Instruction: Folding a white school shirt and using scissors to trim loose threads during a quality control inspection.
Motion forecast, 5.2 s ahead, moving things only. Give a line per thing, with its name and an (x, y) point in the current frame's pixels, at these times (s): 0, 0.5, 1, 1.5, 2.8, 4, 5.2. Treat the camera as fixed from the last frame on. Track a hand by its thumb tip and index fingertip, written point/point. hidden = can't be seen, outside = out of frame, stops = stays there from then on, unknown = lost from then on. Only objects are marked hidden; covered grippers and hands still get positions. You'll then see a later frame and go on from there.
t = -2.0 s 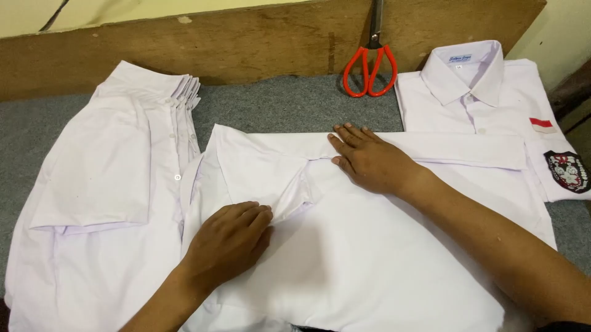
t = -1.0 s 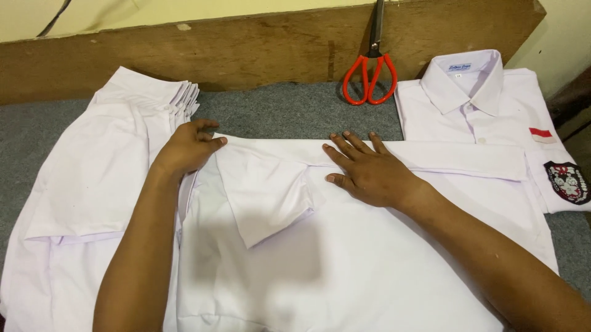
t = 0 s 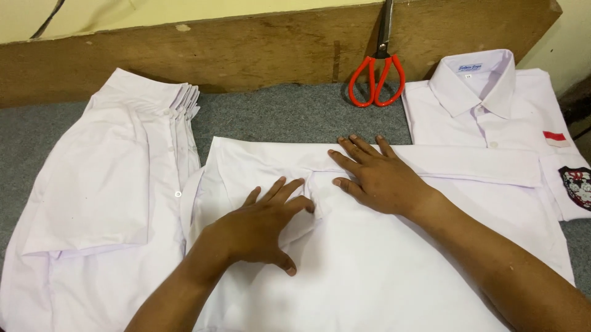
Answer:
left hand: (287, 277)/(310, 218) (267, 199)/(286, 193) (261, 183)/(285, 173) (251, 182)/(268, 184) (247, 152)/(259, 151) (265, 203)/(263, 156) (227, 149)/(215, 120)
right hand: (337, 183)/(330, 151) (334, 179)/(331, 156) (316, 168)/(313, 163) (328, 166)/(322, 163) (362, 162)/(360, 161) (545, 168)/(533, 136) (475, 171)/(488, 135)

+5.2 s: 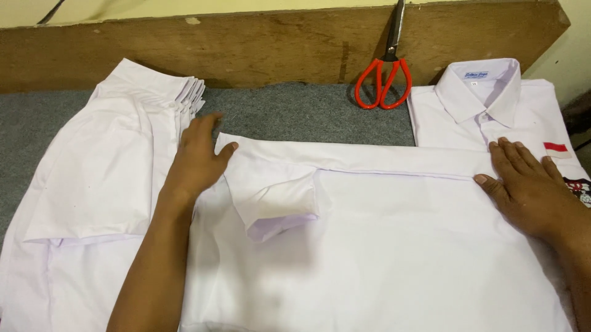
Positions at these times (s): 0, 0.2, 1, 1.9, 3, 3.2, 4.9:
left hand: (232, 146)/(222, 117) (287, 198)/(291, 154) (271, 184)/(281, 159) (280, 239)/(288, 158) (233, 150)/(223, 130) (234, 175)/(236, 140) (175, 318)/(185, 294)
right hand: (479, 177)/(492, 143) (479, 178)/(492, 143) (319, 226)/(311, 191) (335, 200)/(337, 175) (473, 198)/(491, 191) (476, 203)/(490, 178) unknown

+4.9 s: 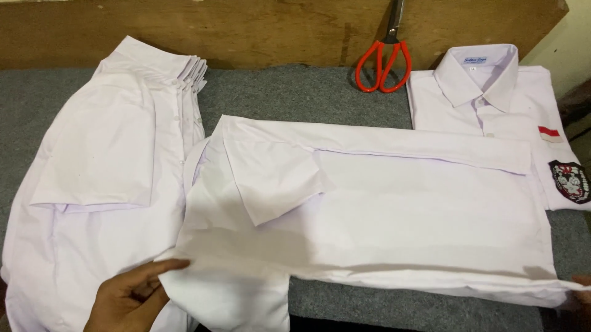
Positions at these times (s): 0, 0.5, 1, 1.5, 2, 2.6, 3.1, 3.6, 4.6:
left hand: (178, 285)/(187, 263) (191, 207)/(208, 190) (183, 191)/(197, 162) (235, 227)/(220, 189) (274, 259)/(270, 216) (287, 243)/(267, 195) (276, 224)/(253, 179) (298, 195)/(283, 157) (380, 252)/(364, 252)

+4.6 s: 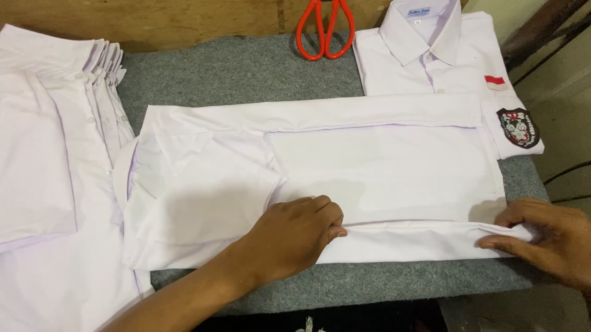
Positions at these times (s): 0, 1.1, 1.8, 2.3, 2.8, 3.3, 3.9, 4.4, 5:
white short-sleeved school shirt: (319, 183) (317, 183) (307, 185) (314, 186) (323, 185) (323, 181) (324, 180) (321, 182) (316, 181)
left hand: (342, 231)/(326, 234) (357, 281)/(362, 229) (352, 291)/(340, 222) (286, 308)/(279, 243) (186, 214)/(157, 170) (161, 177)/(153, 157) (294, 290)/(284, 228) (241, 286)/(191, 235) (204, 273)/(173, 239)
right hand: (485, 246)/(499, 233) (414, 275)/(431, 229) (472, 230)/(494, 195) (476, 231)/(492, 197) (498, 221)/(500, 216) (497, 217)/(503, 215) (390, 287)/(394, 233) (447, 259)/(468, 211) (494, 224)/(491, 215)

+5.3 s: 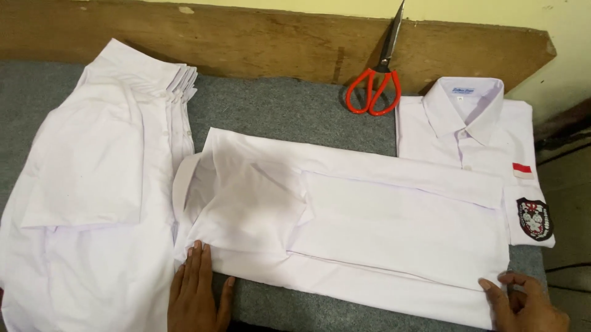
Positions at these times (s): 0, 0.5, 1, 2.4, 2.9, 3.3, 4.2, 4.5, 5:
white short-sleeved school shirt: (344, 221) (346, 224) (343, 227) (318, 201) (328, 213) (310, 212) (278, 233) (277, 166) (278, 165)
left hand: (230, 278)/(206, 246) (192, 259)/(164, 248) (199, 241)/(172, 220) (299, 312)/(292, 319) outside outside (220, 265)/(200, 258) (196, 124)/(202, 129) (207, 123)/(195, 120)
right hand: (484, 280)/(502, 286) (490, 262)/(498, 249) (423, 171)/(424, 153) (441, 288)/(445, 274) (463, 276)/(473, 266) outside (385, 227)/(366, 224) (317, 96)/(309, 102) (306, 101)/(319, 99)

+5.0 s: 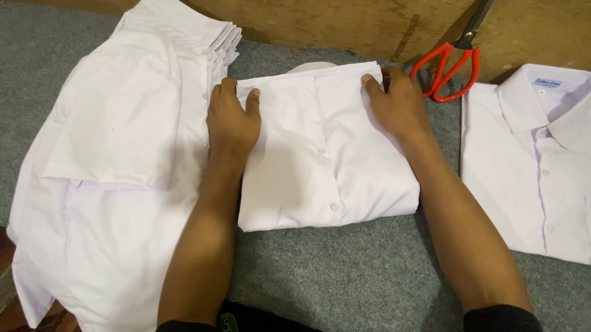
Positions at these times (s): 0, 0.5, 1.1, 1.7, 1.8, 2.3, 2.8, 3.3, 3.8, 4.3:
white short-sleeved school shirt: (321, 148) (326, 145) (325, 150) (325, 142) (325, 138) (328, 147) (329, 154) (337, 165) (337, 167) (338, 172)
left hand: (251, 91)/(236, 86) (253, 83)/(247, 82) (249, 95)/(237, 114) (253, 95)/(248, 98) (251, 93)/(243, 93) (244, 212)/(215, 175) (256, 232)/(240, 191) (252, 243)/(253, 225) (264, 246)/(253, 245) (254, 237)/(251, 248)
right hand: (366, 77)/(378, 78) (396, 70)/(391, 76) (377, 72)/(398, 93) (381, 77)/(395, 73) (378, 71)/(395, 75) (416, 183)/(421, 176) (414, 204)/(414, 212) (419, 230)/(418, 235) (418, 231)/(425, 242) (417, 241)/(426, 248)

